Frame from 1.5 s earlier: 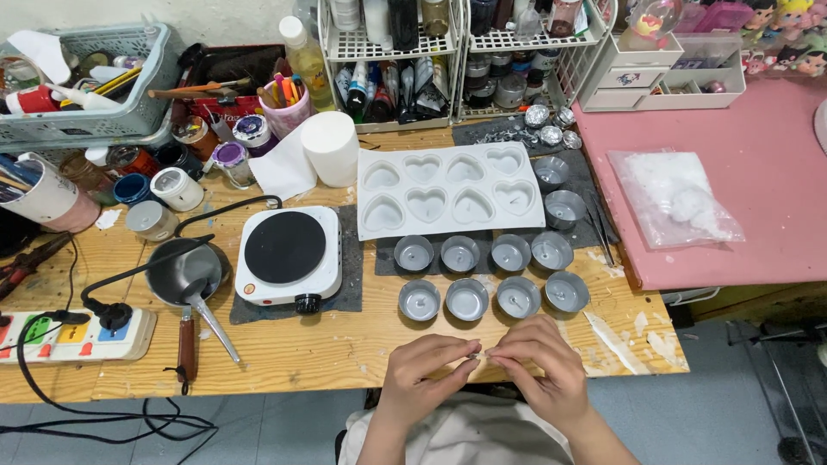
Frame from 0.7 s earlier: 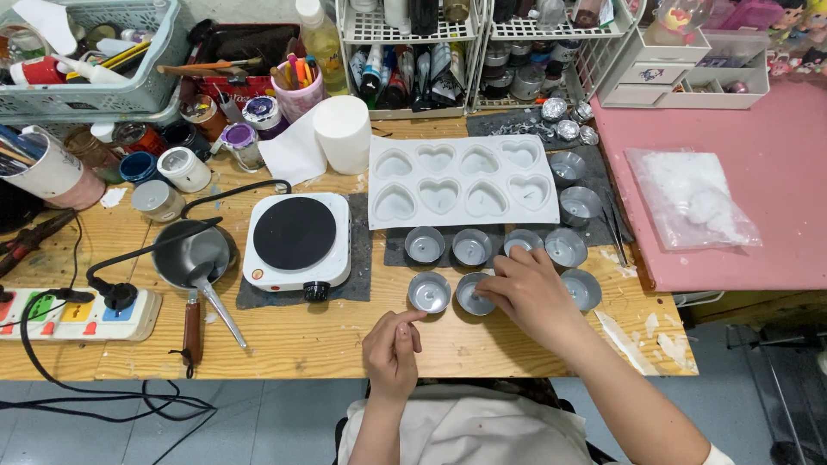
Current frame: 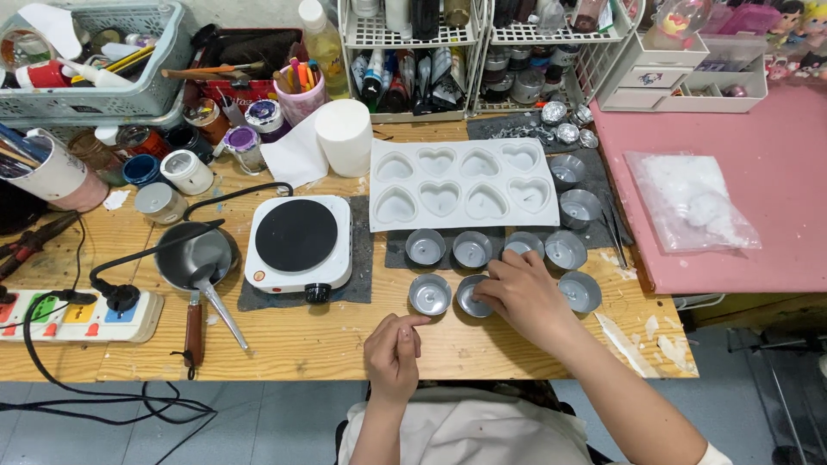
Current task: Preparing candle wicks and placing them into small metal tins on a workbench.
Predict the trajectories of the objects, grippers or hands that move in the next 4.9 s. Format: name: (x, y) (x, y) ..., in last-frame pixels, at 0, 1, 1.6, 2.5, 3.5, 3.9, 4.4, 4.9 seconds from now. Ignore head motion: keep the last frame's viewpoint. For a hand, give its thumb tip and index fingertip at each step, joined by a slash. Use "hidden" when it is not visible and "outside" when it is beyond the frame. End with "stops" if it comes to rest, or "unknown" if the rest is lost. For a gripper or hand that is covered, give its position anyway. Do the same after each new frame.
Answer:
metal tweezers: (615, 232) (615, 232) (615, 232) (615, 232) (623, 228) (659, 239) (605, 411) (596, 307)
left hand: (407, 323)/(424, 320) (406, 322)/(424, 321) (407, 321)/(424, 320) (474, 343)/(466, 340) (521, 322)/(519, 314) (569, 326)/(571, 294) (562, 399)/(574, 385) (433, 316)/(435, 307)
right hand: (482, 304)/(480, 298) (481, 306)/(481, 296) (528, 283)/(528, 277) (655, 335)/(645, 358) (629, 254)/(646, 256) (689, 274)/(697, 270) (565, 408)/(577, 377) (591, 308)/(601, 303)

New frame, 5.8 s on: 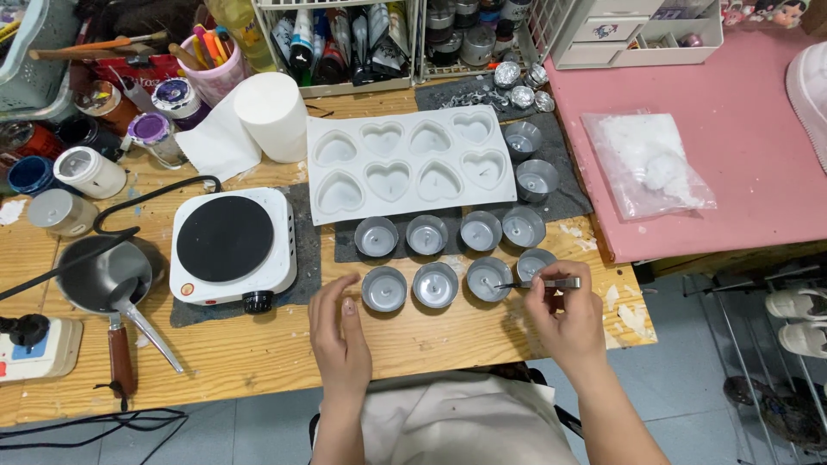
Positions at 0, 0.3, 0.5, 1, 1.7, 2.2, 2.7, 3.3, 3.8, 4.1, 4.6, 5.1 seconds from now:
metal tweezers: (540, 284) (542, 284) (540, 287) (545, 288) (536, 285) (540, 285) (538, 284) (536, 285) (522, 283) stops
left hand: (348, 298)/(353, 282) (340, 276)/(343, 246) (347, 291)/(343, 259) (204, 365)/(171, 358) (160, 382)/(134, 382) (316, 332)/(305, 317) (358, 318)/(355, 306) stops
right hand: (532, 282)/(550, 271) (534, 284)/(552, 271) (534, 284)/(552, 271) (538, 283)/(560, 271) (528, 284)/(545, 270) (531, 285)/(548, 271) (530, 283)/(545, 268) (527, 294)/(539, 270) (515, 293)/(526, 270) stops

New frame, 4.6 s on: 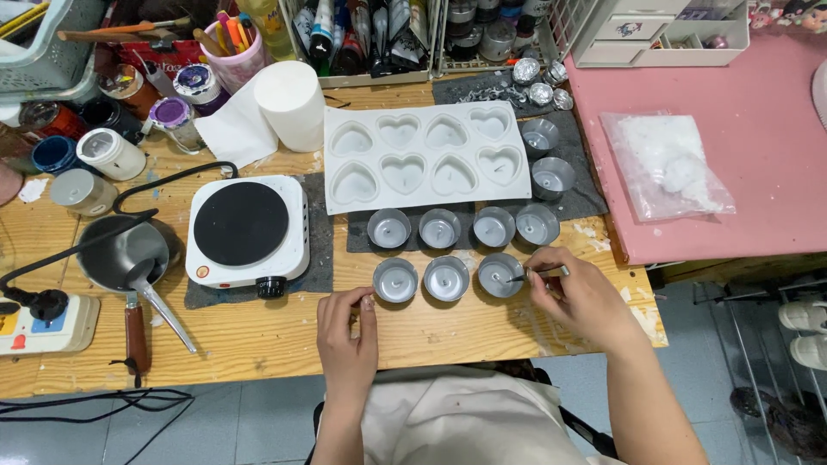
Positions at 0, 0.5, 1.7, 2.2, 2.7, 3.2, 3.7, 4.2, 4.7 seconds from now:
metal tweezers: (536, 274) (533, 273) (615, 173) (639, 172) (673, 201) (638, 229) (664, 162) (599, 115) (608, 117)
small round metal tin: (550, 177) (550, 177) (559, 173) (574, 162) (605, 183) (586, 213) stops
right hand: (528, 283)/(541, 260) (526, 282)/(539, 259) (608, 171)/(622, 150) (635, 166)/(651, 156) (668, 195)/(687, 188) (628, 227)/(647, 216) (662, 159)/(679, 148) (595, 113)/(606, 99) (607, 108)/(616, 102)

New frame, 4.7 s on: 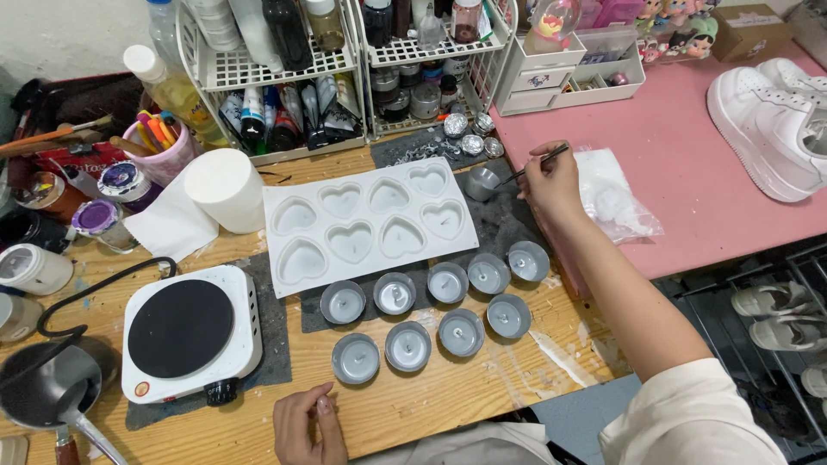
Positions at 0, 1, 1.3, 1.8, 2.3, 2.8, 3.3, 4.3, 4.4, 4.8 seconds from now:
metal tweezers: (532, 165) (637, 255) (641, 306) (621, 305) (593, 260) (592, 255) (555, 260) (558, 265) stops
small round metal tin: (483, 183) (556, 255) (567, 307) (544, 300) stops
right hand: (530, 158)/(537, 152) (624, 251)/(640, 239) (630, 306)/(639, 293) (609, 303)/(622, 292) (583, 257)/(591, 247) (581, 254)/(591, 243) (545, 265)/(549, 247) (549, 271)/(551, 252) (551, 271)/(550, 253) (543, 278)/(546, 258)

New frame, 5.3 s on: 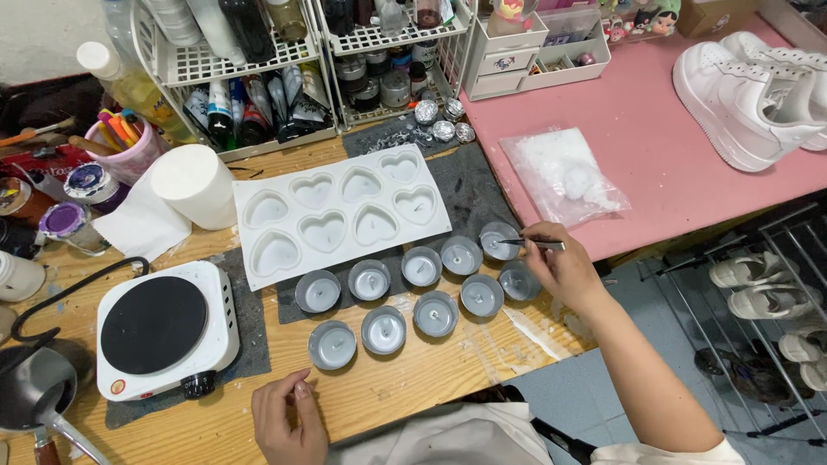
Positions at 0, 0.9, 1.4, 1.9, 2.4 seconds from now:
metal tweezers: (531, 243) (540, 201) (488, 174) (472, 175) (477, 190)
right hand: (526, 248)/(529, 235) (539, 209)/(547, 200) (487, 183)/(498, 180) (479, 190)/(486, 186) (576, 251)/(568, 249)

